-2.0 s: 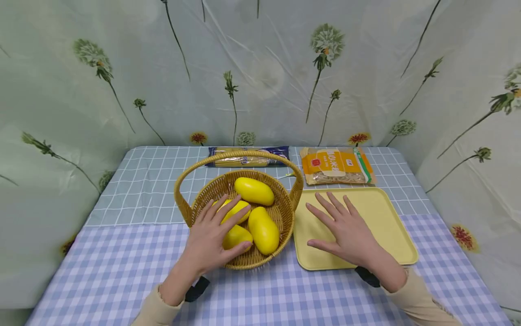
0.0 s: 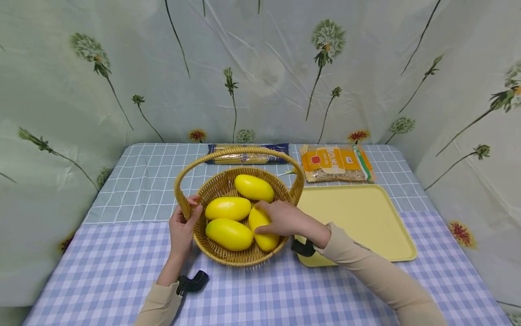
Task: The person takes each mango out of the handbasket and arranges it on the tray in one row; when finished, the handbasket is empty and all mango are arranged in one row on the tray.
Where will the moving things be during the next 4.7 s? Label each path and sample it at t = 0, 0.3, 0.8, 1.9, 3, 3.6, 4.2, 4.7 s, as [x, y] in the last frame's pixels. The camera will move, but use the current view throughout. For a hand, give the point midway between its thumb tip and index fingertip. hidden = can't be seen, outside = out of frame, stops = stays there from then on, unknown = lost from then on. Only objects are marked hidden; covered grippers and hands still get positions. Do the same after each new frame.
yellow mango: [264, 228] [263, 228] [263, 227] [260, 218] [289, 214] [318, 209] [320, 212] [316, 217]
right hand: [252, 220] [250, 220] [251, 218] [252, 210] [291, 211] [322, 204] [322, 204] [315, 207]

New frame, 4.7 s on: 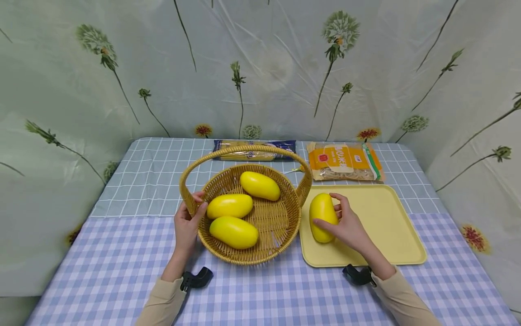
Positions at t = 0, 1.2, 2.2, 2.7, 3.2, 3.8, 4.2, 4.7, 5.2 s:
right hand: [322, 207] [321, 207] [321, 207] [280, 211] [245, 218] [230, 228] [223, 232] stops

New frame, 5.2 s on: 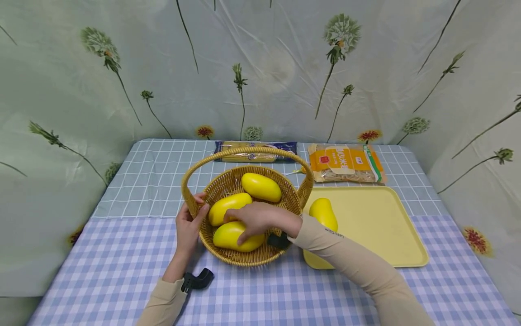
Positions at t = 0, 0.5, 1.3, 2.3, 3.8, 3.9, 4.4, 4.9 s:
yellow mango: [239, 236] [240, 236] [249, 236] [255, 230] [291, 212] [299, 211] [341, 205] [355, 203]
right hand: [228, 235] [228, 235] [239, 235] [247, 229] [292, 212] [301, 211] [347, 199] [360, 194]

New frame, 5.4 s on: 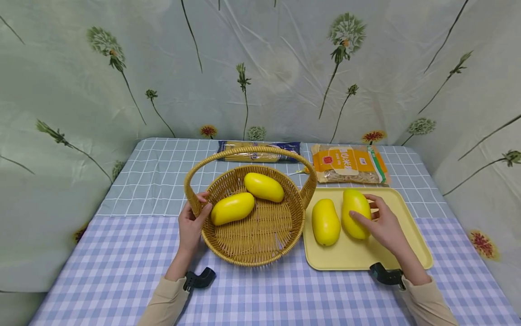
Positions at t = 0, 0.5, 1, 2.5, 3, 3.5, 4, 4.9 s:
right hand: [358, 204] [355, 209] [355, 212] [347, 208] [304, 209] [255, 205] [237, 203] [225, 210]

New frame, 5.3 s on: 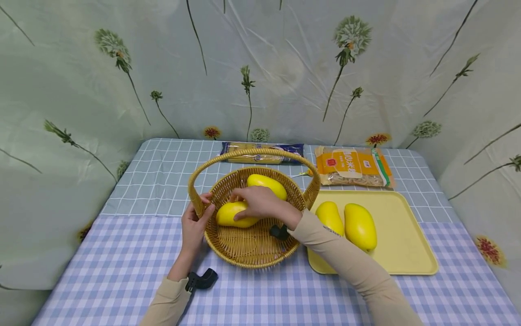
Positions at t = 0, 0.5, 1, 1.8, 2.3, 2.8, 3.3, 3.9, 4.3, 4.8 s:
yellow mango: [239, 215] [241, 218] [244, 222] [248, 225] [252, 228] [253, 224] [255, 220] [276, 215] [315, 208] [367, 201]
right hand: [229, 212] [229, 215] [232, 218] [237, 222] [240, 226] [240, 222] [246, 215] [275, 212] [318, 205] [374, 196]

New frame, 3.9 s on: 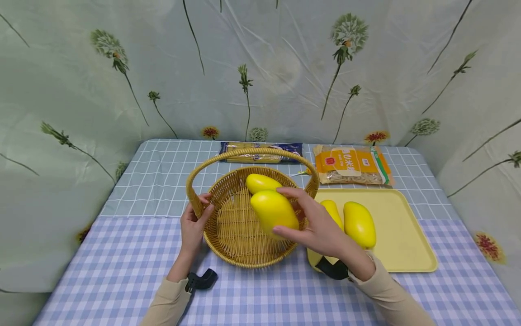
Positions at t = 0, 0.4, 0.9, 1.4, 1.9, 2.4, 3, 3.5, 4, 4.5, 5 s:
yellow mango: [274, 215] [314, 207] [365, 199] [393, 198] [394, 205] [389, 214] [385, 220] [384, 223] stops
right hand: [274, 212] [316, 204] [373, 194] [401, 191] [399, 197] [390, 203] [385, 210] [386, 212] [389, 213] [389, 209] [349, 209]

